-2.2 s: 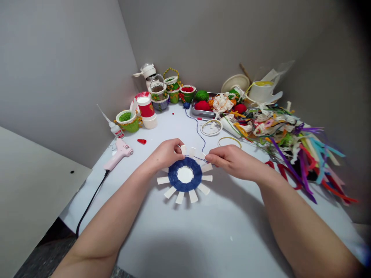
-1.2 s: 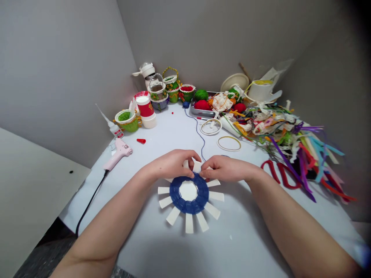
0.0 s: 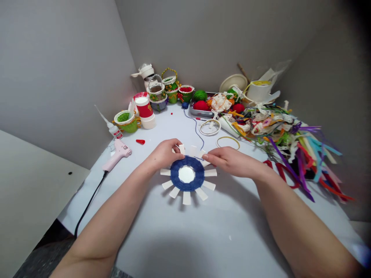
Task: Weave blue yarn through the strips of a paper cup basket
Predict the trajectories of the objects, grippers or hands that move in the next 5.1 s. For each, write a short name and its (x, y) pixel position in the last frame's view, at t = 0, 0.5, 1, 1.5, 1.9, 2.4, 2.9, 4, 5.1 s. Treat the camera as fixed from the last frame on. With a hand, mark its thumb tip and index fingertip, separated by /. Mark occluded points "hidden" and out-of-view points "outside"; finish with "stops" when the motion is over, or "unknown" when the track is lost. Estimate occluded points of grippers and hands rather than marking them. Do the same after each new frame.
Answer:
white paper cup basket with blue weaving: (187, 175) (189, 184) (188, 187) (187, 183) (187, 177) (187, 176) (190, 192) (187, 173) (186, 182)
left hand: (184, 157)/(184, 151) (185, 168)/(187, 156) (190, 167)/(195, 158) (187, 163)/(190, 155) (185, 158)/(186, 152) (181, 159)/(183, 154) (193, 175)/(198, 164) (184, 157)/(184, 152) (187, 163)/(189, 157)
right hand: (203, 158)/(213, 169) (201, 167)/(208, 177) (202, 165)/(204, 173) (205, 156)/(208, 161) (206, 156)/(213, 163) (201, 163)/(211, 171) (201, 172)/(206, 180) (207, 155)/(212, 165) (205, 158)/(208, 167)

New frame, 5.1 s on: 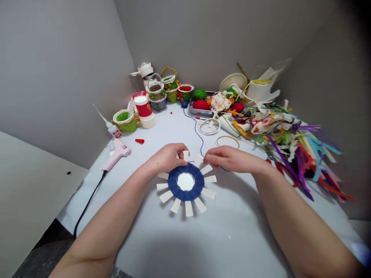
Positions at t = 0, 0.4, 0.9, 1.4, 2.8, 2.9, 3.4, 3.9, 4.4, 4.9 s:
white paper cup basket with blue weaving: (185, 181) (186, 180) (186, 175) (188, 175) (186, 178) (186, 176) (187, 172) (188, 185) (186, 182) (186, 177)
left hand: (187, 163)/(188, 157) (185, 163)/(187, 156) (183, 159)/(183, 152) (182, 161)/(182, 154) (184, 159)/(185, 154) (183, 158)/(184, 154) (182, 158)/(181, 153) (192, 167)/(197, 158) (187, 162)/(190, 156) (185, 159)/(185, 155)
right hand: (205, 158)/(208, 167) (206, 157)/(210, 163) (205, 157)/(215, 166) (200, 163)/(212, 170) (207, 158)/(216, 165) (206, 157)/(217, 166) (201, 161)/(207, 168) (200, 169)/(208, 175) (207, 155)/(216, 163) (206, 157)/(217, 166)

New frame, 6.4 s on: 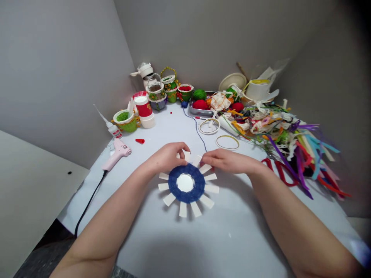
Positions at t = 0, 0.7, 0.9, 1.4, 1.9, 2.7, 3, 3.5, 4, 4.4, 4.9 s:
white paper cup basket with blue weaving: (185, 182) (186, 174) (186, 171) (188, 181) (185, 181) (186, 176) (187, 172) (187, 186) (184, 180) (184, 176) (184, 170)
left hand: (187, 163)/(190, 155) (182, 156)/(183, 150) (182, 154)/(181, 149) (186, 165)/(189, 153) (187, 162)/(191, 154) (183, 157)/(184, 150) (182, 155)/(182, 148) (190, 168)/(195, 157) (184, 161)/(188, 153) (182, 158)/(183, 151) (179, 155)/(179, 148)
right hand: (202, 161)/(204, 169) (204, 153)/(214, 161) (201, 157)/(212, 164) (202, 165)/(209, 171) (203, 158)/(209, 165) (205, 155)/(209, 161) (200, 160)/(207, 166) (199, 169)/(206, 176) (210, 154)/(214, 159) (208, 159)/(212, 164) (199, 161)/(211, 167)

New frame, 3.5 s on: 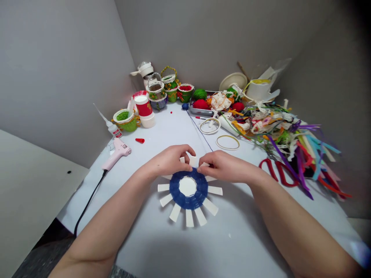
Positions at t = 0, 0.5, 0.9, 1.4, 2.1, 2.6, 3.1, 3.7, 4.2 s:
white paper cup basket with blue weaving: (188, 186) (184, 180) (184, 176) (184, 170) (185, 182) (184, 178) (185, 172) (187, 182) (185, 182)
left hand: (191, 168)/(195, 157) (184, 161)/(188, 153) (182, 158)/(184, 151) (180, 155)/(179, 147) (187, 164)/(192, 155) (184, 161)/(187, 152) (181, 156)/(181, 148) (187, 165)/(190, 151) (188, 163)/(191, 154)
right hand: (200, 169)/(206, 176) (211, 154)/(215, 159) (209, 159)/(213, 164) (199, 161)/(212, 167) (202, 165)/(209, 171) (208, 156)/(210, 159) (202, 160)/(212, 169) (202, 170)/(211, 177) (205, 162)/(211, 169)

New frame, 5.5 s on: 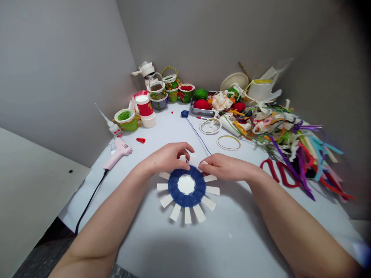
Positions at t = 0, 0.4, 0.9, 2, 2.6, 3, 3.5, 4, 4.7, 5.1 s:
white paper cup basket with blue weaving: (186, 185) (183, 179) (183, 177) (185, 178) (185, 173) (184, 173) (187, 188) (186, 178) (184, 176) (184, 170)
small ball of blue yarn: (184, 114) (184, 114) (184, 114) (184, 114) (184, 114) (184, 114) (184, 114) (184, 114) (189, 127) (190, 128)
left hand: (189, 167)/(194, 154) (186, 160)/(188, 152) (184, 159)/(186, 151) (185, 159)/(187, 150) (181, 158)/(182, 150) (178, 158)/(181, 151) (189, 170)/(196, 156) (186, 162)/(189, 152) (183, 157)/(186, 151) (180, 153)/(181, 148)
right hand: (200, 168)/(211, 177) (204, 157)/(206, 164) (204, 150)/(207, 156) (205, 155)/(210, 160) (200, 163)/(210, 173) (199, 164)/(206, 171) (199, 172)/(208, 181) (200, 157)/(198, 165) (208, 153)/(214, 158) (205, 156)/(212, 163)

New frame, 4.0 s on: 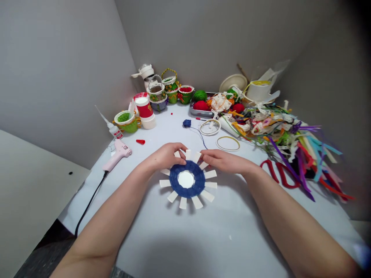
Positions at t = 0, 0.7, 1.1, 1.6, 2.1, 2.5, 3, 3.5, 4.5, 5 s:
white paper cup basket with blue weaving: (186, 179) (184, 177) (184, 171) (187, 177) (185, 183) (184, 179) (183, 174) (185, 186) (182, 179) (182, 173)
small ball of blue yarn: (187, 124) (189, 128) (190, 130) (190, 130) (190, 130) (199, 138) (199, 139) (199, 139) (206, 147) (206, 145)
left hand: (186, 163)/(189, 153) (183, 158)/(186, 152) (180, 154)/(181, 150) (183, 162)/(185, 151) (187, 163)/(191, 153) (183, 160)/(186, 151) (180, 156)/(180, 150) (187, 166)/(191, 154) (182, 159)/(185, 151) (179, 155)/(180, 149)
right hand: (200, 158)/(198, 166) (208, 154)/(214, 159) (205, 157)/(211, 164) (202, 165)/(210, 172) (203, 162)/(210, 168) (206, 154)/(211, 160) (199, 163)/(212, 170) (199, 169)/(212, 176) (206, 156)/(211, 160) (200, 165)/(213, 171)

